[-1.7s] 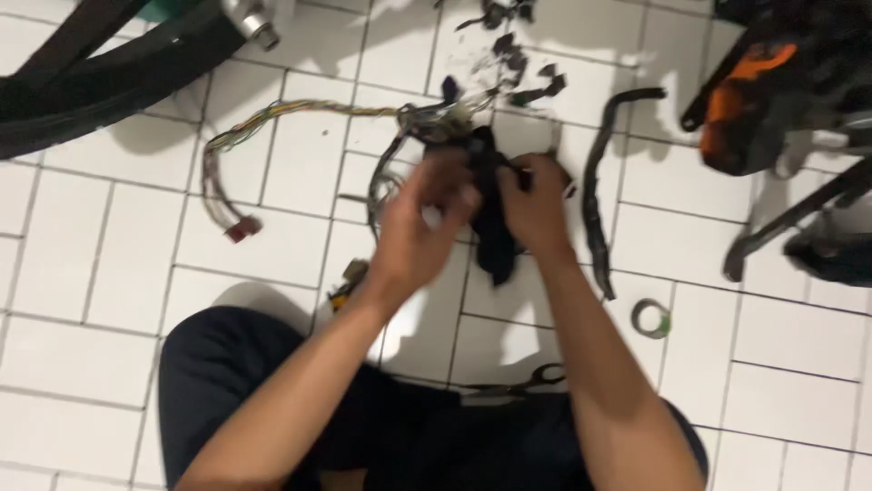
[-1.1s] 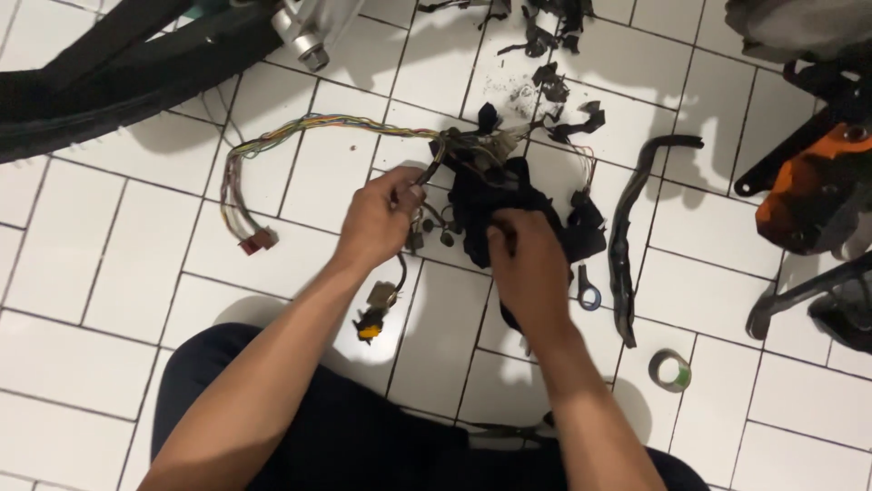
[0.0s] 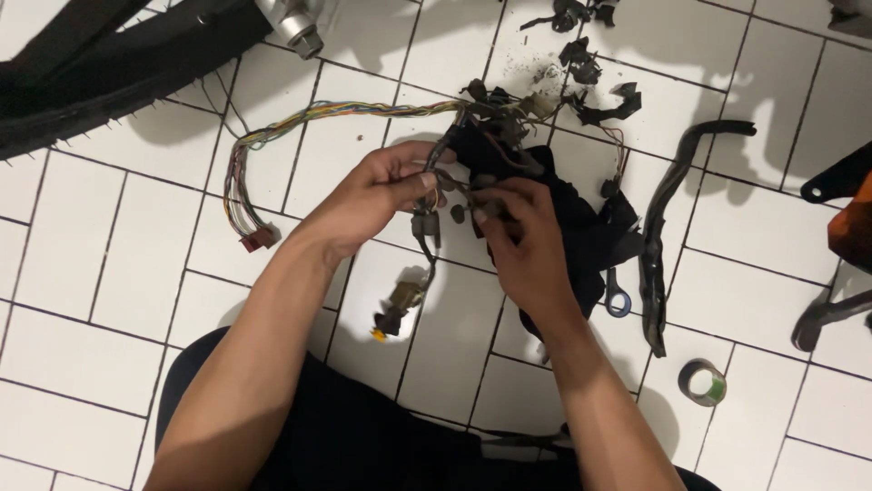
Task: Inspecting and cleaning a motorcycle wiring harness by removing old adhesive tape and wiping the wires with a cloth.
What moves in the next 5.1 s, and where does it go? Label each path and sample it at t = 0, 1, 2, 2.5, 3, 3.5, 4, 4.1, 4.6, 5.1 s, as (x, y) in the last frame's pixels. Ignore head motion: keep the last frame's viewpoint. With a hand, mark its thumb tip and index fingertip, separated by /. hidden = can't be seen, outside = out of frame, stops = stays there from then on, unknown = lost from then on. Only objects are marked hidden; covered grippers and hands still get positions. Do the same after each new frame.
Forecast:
multicolored wiring harness: (461, 130) (470, 162) (467, 164) (481, 174) (481, 186) (472, 180) (463, 182) (465, 185) (475, 193) (484, 206)
left hand: (435, 180)/(453, 163) (458, 176)/(476, 142) (446, 156)/(466, 174) (468, 175)/(476, 201) (466, 180)/(491, 173) (462, 169)/(477, 168) (460, 183)/(472, 165) (465, 183)/(474, 173) (474, 200)/(484, 184) (487, 214)/(497, 200)
right hand: (477, 221)/(476, 196) (534, 194)/(548, 163) (520, 198)/(533, 178) (526, 178)/(516, 185) (518, 202)/(506, 204) (511, 188)/(510, 179) (535, 214)/(520, 212) (547, 235)/(527, 236) (503, 189)/(517, 177) (593, 157)/(598, 153)

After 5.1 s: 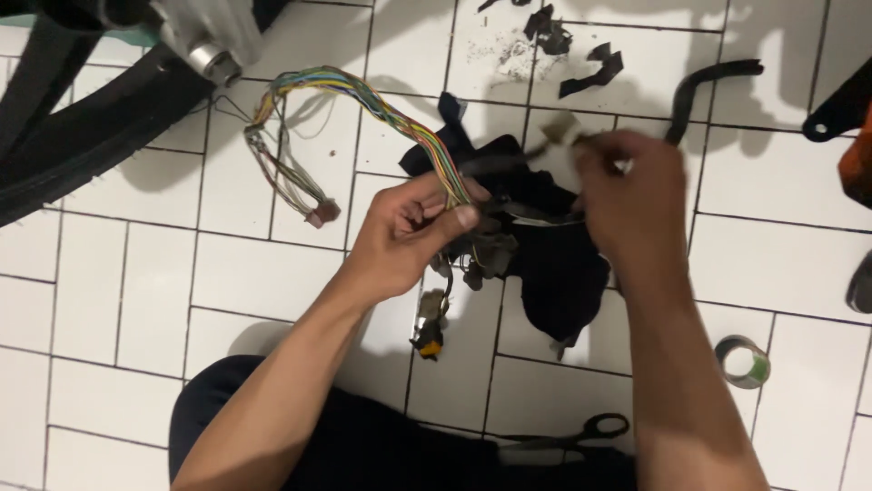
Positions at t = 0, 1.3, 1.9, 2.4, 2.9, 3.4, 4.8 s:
multicolored wiring harness: (466, 207) (460, 192) (458, 192) (465, 185) (464, 193) (478, 207) (457, 184)
left hand: (471, 216)/(481, 198) (460, 190)/(477, 180) (455, 189)/(470, 194) (462, 177)/(473, 165) (469, 190)/(472, 197) (481, 209)/(488, 197) (460, 169)/(464, 170)
right hand: (584, 133)/(590, 128) (597, 52)/outside (505, 216)/(491, 183) (500, 221)/(493, 219) (584, 165)/(570, 134) (519, 186)/(523, 188) (490, 252)/(478, 245)

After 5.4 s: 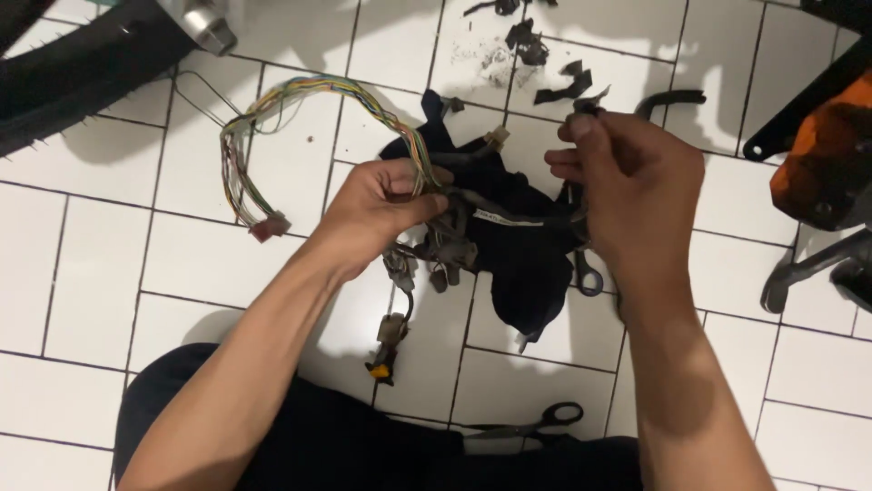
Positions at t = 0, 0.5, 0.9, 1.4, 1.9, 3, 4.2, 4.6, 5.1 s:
multicolored wiring harness: (439, 199) (436, 197) (434, 194) (439, 191) (440, 189) (431, 196) (460, 188) (435, 172) (429, 186)
small black tape scrap: (590, 104) (559, 73) (576, 53) (584, 31) (537, 22) (474, 30) stops
left hand: (441, 207)/(452, 182) (439, 204)/(450, 179) (435, 202)/(448, 177) (440, 198)/(452, 179) (443, 197)/(455, 182) (444, 197)/(459, 182) (449, 190)/(459, 188) (426, 170)/(440, 164) (439, 184)/(448, 185)
right hand: (584, 119)/(569, 124) (567, 40)/(570, 77) (554, 54)/(569, 54) (573, 29)/(582, 3) (549, 18)/outside (449, 216)/(454, 204) (530, 130)/(522, 121) (519, 193)/(526, 157) (454, 190)/(454, 176)

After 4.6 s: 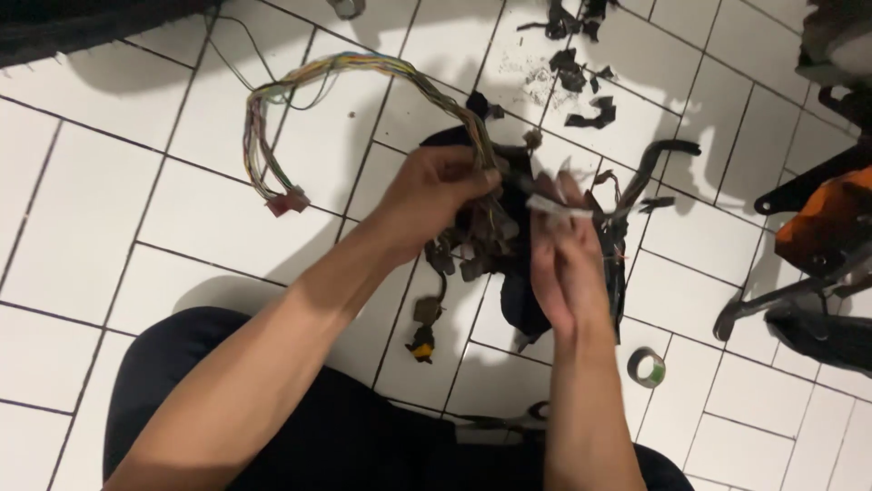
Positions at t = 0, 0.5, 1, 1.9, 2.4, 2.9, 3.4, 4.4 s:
multicolored wiring harness: (493, 180) (501, 193) (504, 206) (485, 208) (487, 204) (499, 209) (503, 205) (509, 226)
left hand: (495, 178)/(504, 174) (508, 192)/(508, 194) (510, 202)/(511, 209) (492, 208)/(500, 214) (490, 206)/(501, 208) (503, 218)/(517, 197) (502, 208)/(533, 204) (497, 222)/(533, 217)
right hand: (564, 212)/(572, 182) (535, 200)/(534, 188) (520, 247)/(523, 239) (559, 230)/(558, 217) (566, 246)/(560, 238) (535, 226)/(546, 209) (546, 220)/(558, 217) (550, 239)/(565, 238)

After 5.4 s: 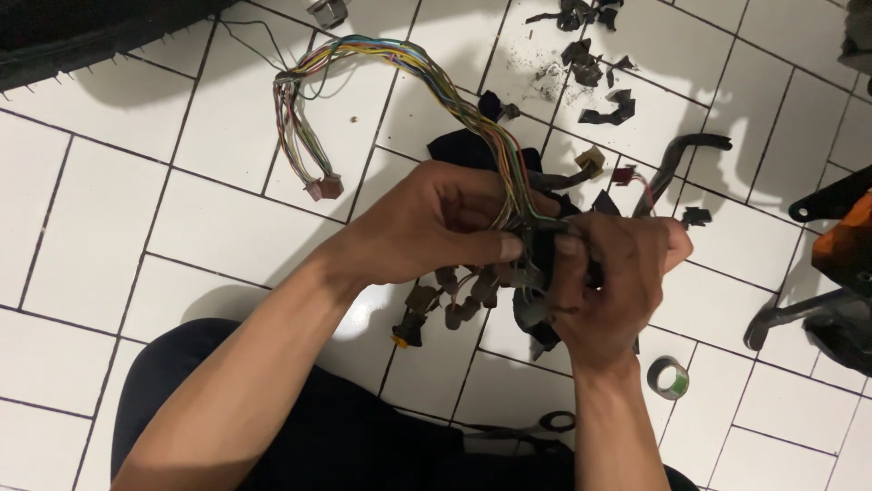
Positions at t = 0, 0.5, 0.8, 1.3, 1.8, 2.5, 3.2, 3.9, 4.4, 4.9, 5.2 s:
multicolored wiring harness: (526, 224) (526, 211) (519, 192) (511, 159) (503, 156) (513, 186) (532, 229) (513, 199) (513, 199) (511, 176) (516, 178)
left hand: (515, 249)/(549, 210) (520, 235)/(550, 191) (515, 212)/(539, 165) (510, 185)/(528, 131) (504, 182)/(522, 133) (514, 214)/(538, 167) (531, 256)/(553, 222) (524, 230)/(536, 184) (519, 232)/(537, 184) (510, 188)/(532, 143) (518, 198)/(540, 147)
right hand: (569, 233)/(576, 226) (670, 241)/(635, 201) (592, 287)/(602, 227) (529, 280)/(532, 250) (586, 246)/(611, 233) (613, 247)/(594, 220) (598, 229)/(583, 230) (680, 222)/(603, 182) (617, 282)/(633, 150) (574, 287)/(578, 232) (532, 321)/(526, 268)

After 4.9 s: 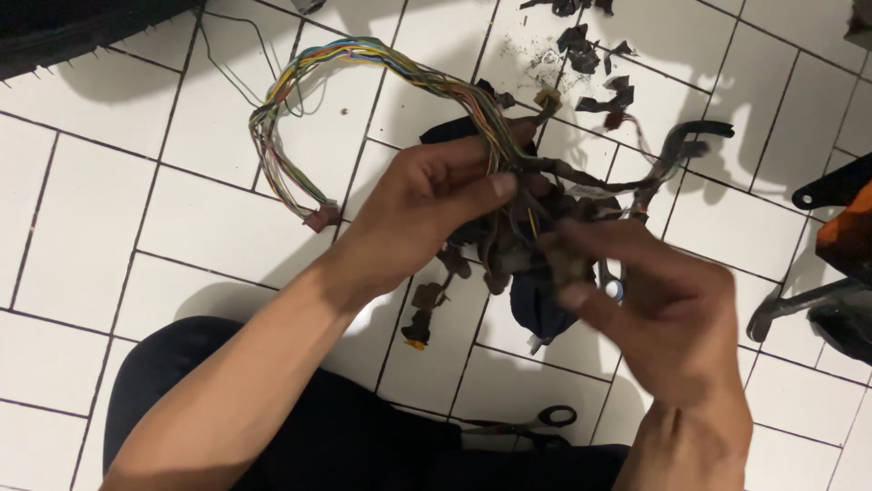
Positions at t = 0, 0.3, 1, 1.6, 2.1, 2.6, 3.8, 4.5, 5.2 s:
multicolored wiring harness: (511, 169) (517, 171) (493, 168) (493, 172) (496, 188) (503, 204) (507, 201) (497, 194) (494, 187)
left hand: (509, 182)/(534, 133) (518, 193)/(542, 138) (494, 191)/(529, 151) (508, 174)/(528, 191) (516, 196)/(533, 180) (523, 213)/(539, 199) (521, 210)/(538, 193) (514, 200)/(530, 183) (508, 189)/(527, 173)
right hand: (576, 284)/(582, 227) (533, 319)/(527, 265) (592, 222)/(632, 160) (567, 233)/(621, 170) (704, 196)/(724, 188) (690, 211)/(698, 154) (741, 227)/(772, 178) (751, 224)/(751, 225) (838, 231)/(798, 214)

